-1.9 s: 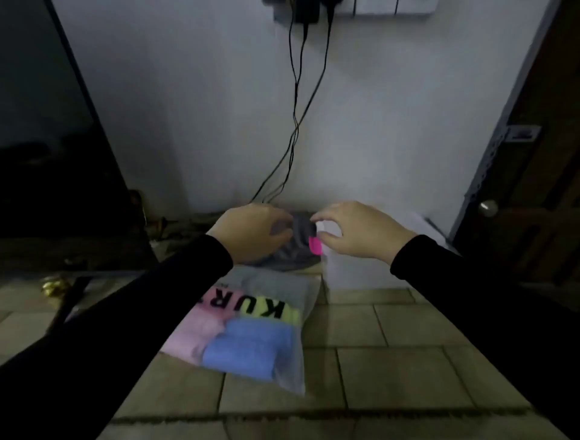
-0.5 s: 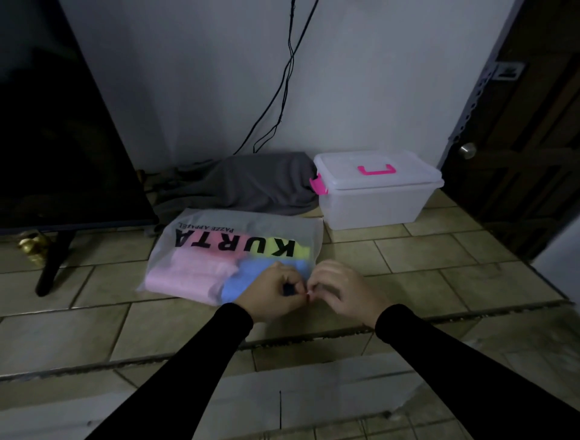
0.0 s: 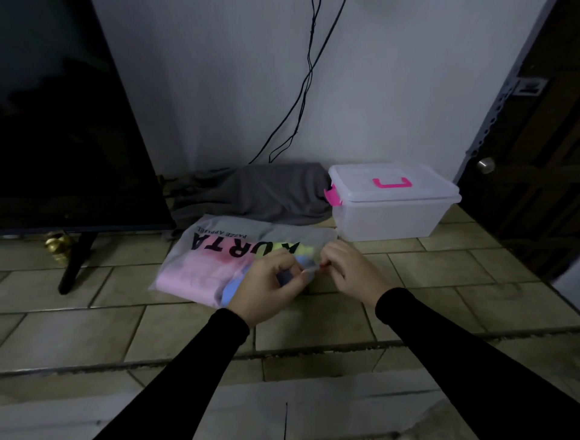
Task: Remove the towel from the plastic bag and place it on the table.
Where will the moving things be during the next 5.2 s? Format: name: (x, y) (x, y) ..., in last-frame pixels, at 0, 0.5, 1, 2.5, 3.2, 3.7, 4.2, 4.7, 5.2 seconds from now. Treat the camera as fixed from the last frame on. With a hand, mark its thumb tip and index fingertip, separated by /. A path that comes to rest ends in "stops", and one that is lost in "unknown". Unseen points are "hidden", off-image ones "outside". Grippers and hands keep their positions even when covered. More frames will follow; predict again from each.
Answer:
translucent KURTA plastic bag: (237, 259) (209, 256) (203, 255) (266, 272) (272, 272) stops
lime green towel: (304, 258) (304, 258) (304, 258) (304, 258) (304, 258) (304, 258) (316, 259) (346, 268) (373, 244)
left hand: (308, 271)/(297, 281) (272, 244)/(260, 262) (266, 225)/(255, 244) (249, 254)/(215, 237) (298, 278)/(249, 246) (286, 273)/(244, 252) (284, 271)/(243, 251) (283, 273)/(243, 254) (283, 272)/(241, 257)
right hand: (331, 268)/(327, 268) (315, 248)/(316, 248) (346, 239)/(346, 241) (344, 259)/(344, 266) (338, 257)/(329, 257) (331, 278)/(335, 264) (337, 264)/(342, 257) (340, 273)/(354, 258) (368, 243)/(393, 241)

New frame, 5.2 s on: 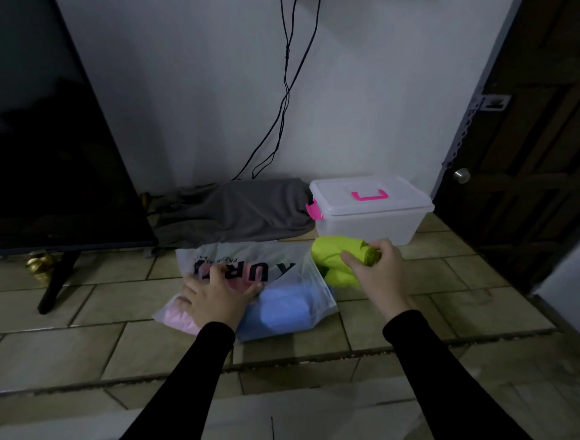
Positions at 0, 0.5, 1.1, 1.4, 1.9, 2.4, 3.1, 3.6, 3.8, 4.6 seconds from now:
lime green towel: (343, 256) (383, 275) (440, 266) stops
blue towel: (285, 295) (285, 295) (294, 287) (320, 285) (347, 290) (355, 268) (412, 258) stops
blue towel: (276, 318) (276, 318) (276, 318) (276, 318) (276, 318) (276, 318) (284, 317) (295, 306) (353, 274) (386, 271)
left hand: (262, 286)/(221, 272) (262, 285)/(221, 273) (261, 284)/(222, 275) (260, 285)/(219, 275) (259, 284)/(219, 276) (261, 283)/(222, 276) (258, 280)/(221, 275) (263, 285)/(222, 276) (262, 284)/(221, 277) (247, 282)/(222, 272)
right hand: (341, 255)/(365, 252) (357, 289)/(378, 278) (315, 310)/(310, 292) (338, 302)/(336, 275) (356, 310)/(368, 296) (347, 290)/(374, 275) (309, 303)/(306, 301) (314, 302)/(316, 298) (344, 284)/(353, 264) (339, 275)/(352, 260)

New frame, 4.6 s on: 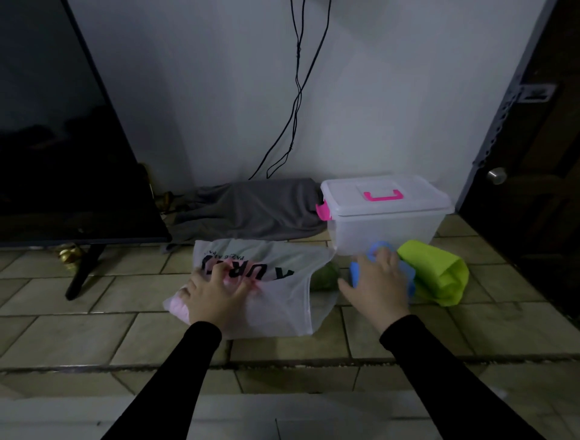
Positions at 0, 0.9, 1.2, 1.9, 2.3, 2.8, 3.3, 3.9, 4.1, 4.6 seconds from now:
translucent KURTA plastic bag: (261, 286) (259, 284) (259, 286) (259, 285) (260, 286) (259, 286) (260, 286) (261, 287) (272, 288) (272, 267)
blue towel: (376, 275) (417, 270) stops
dark green towel: (324, 277) (321, 282) (350, 276) (385, 259) stops
dark green towel: hidden hidden hidden hidden (320, 257) (320, 265) (366, 287) (368, 269) stops
left hand: (249, 280)/(227, 269) (244, 275)/(219, 272) (244, 278)/(219, 274) (239, 276)/(222, 277) (244, 274)/(221, 273) (244, 276)/(220, 274) (243, 278)/(218, 276) (227, 264)/(205, 274) (204, 272)/(206, 281) (222, 190)/(221, 212)
right hand: (342, 278)/(357, 263) (322, 298)/(336, 274) (357, 311)/(368, 284) (320, 276)/(319, 272) (313, 269)/(318, 247) (313, 279)/(319, 254) (360, 309)/(374, 293) (312, 262)/(317, 271) (342, 259)/(341, 272) (346, 260)/(337, 265)

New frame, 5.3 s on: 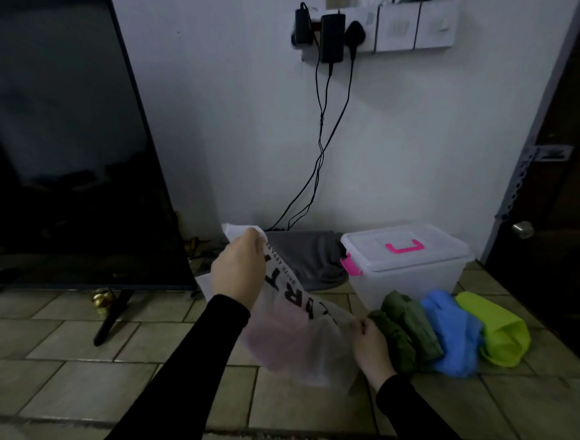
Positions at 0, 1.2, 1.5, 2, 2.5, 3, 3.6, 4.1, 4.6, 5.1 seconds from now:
translucent KURTA plastic bag: (285, 322) (271, 330) (276, 333) (265, 333) (270, 335) (270, 336) (262, 338) (272, 342) (267, 339) (263, 336)
red towel: (285, 322) (285, 322) (334, 329) (315, 318) (352, 317) (357, 355) (337, 369) stops
light pink towel: hidden hidden hidden hidden (300, 343) (300, 343) (301, 331) (364, 311) (360, 331) (370, 320)
dark green towel: hidden hidden hidden (315, 315) (315, 315) (315, 315) (315, 315) (315, 315) (315, 315) (297, 314)
left hand: (256, 236)/(258, 249) (260, 300)/(256, 303) (287, 320)/(277, 305) (270, 318)/(267, 315) (268, 318)/(264, 317) (269, 316)/(266, 303) (279, 318)/(275, 304) (277, 322)/(274, 304) (270, 317)/(270, 300) (276, 317)/(270, 299)
right hand: (353, 320)/(346, 326) (325, 309)/(324, 313) (333, 317)/(322, 305) (308, 331)/(315, 317) (356, 314)/(369, 316) (339, 324)/(356, 308) (312, 345)/(311, 316) (367, 327)/(376, 301) (339, 328)/(347, 316) (299, 322)/(303, 293)

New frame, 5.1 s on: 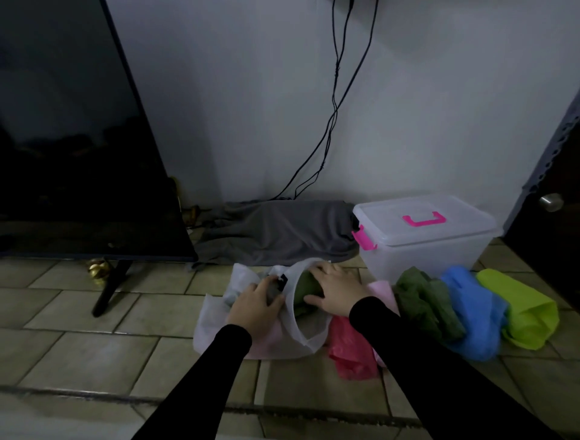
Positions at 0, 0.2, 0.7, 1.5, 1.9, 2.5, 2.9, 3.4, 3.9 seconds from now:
translucent KURTA plastic bag: (267, 310) (267, 309) (268, 309) (272, 312) (262, 310) (256, 299) (243, 296) (244, 297) (249, 297)
dark green towel: (307, 292) (305, 294) (359, 277) (401, 301) stops
light pink towel: hidden hidden hidden hidden (257, 326) (257, 326) (257, 326) (261, 316) (278, 294)
left hand: (282, 291)/(275, 272) (281, 289)/(273, 270) (278, 288)/(270, 269) (281, 294)/(267, 273) (273, 330)/(230, 279) (236, 308)/(233, 303) (225, 298)/(224, 299) (232, 301)/(227, 303) (239, 305)/(228, 303)
right hand: (306, 297)/(310, 266) (303, 310)/(317, 276) (352, 296)/(362, 265) (315, 303)/(321, 305) (313, 298)/(319, 300) (287, 289)/(288, 290) (276, 297)/(270, 276) (274, 316)/(265, 309) (278, 304)/(278, 281)

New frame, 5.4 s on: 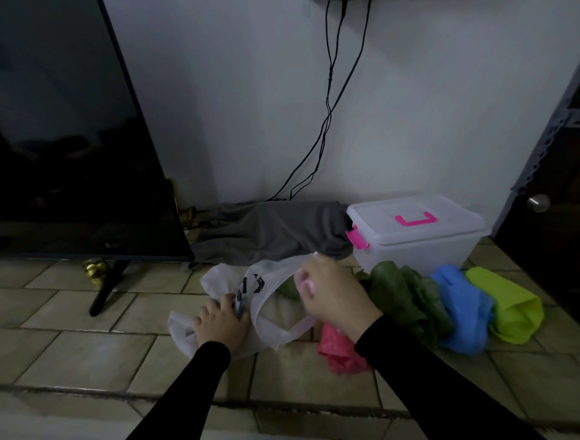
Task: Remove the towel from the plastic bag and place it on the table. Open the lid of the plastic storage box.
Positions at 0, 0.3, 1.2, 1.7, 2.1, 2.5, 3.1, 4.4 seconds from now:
translucent KURTA plastic bag: (249, 304) (251, 306) (260, 302) (249, 298) (242, 297) (234, 286) stops
light pink towel: (309, 286) (371, 286) stops
dark green towel: (288, 288) (291, 286) (322, 279) (327, 269) (314, 278) (313, 272) (312, 263) (312, 263)
storage box lid with pink handle: (416, 218) (416, 218) (416, 218) (416, 218) (416, 218) (416, 218) (416, 216) (560, 215)
left hand: (247, 305)/(230, 298) (246, 305)/(230, 296) (259, 304)/(259, 270) (249, 301)/(250, 286) (272, 285)/(274, 263) (350, 259)/(350, 249) (380, 228)/(367, 230) (558, 231)/(559, 238)
right hand: (307, 280)/(305, 285) (295, 293)/(303, 275) (320, 290)/(340, 280) (325, 278)/(341, 272) (314, 269)/(332, 260) (384, 235)/(397, 228) (468, 218)/(475, 224) (569, 210)/(556, 210)

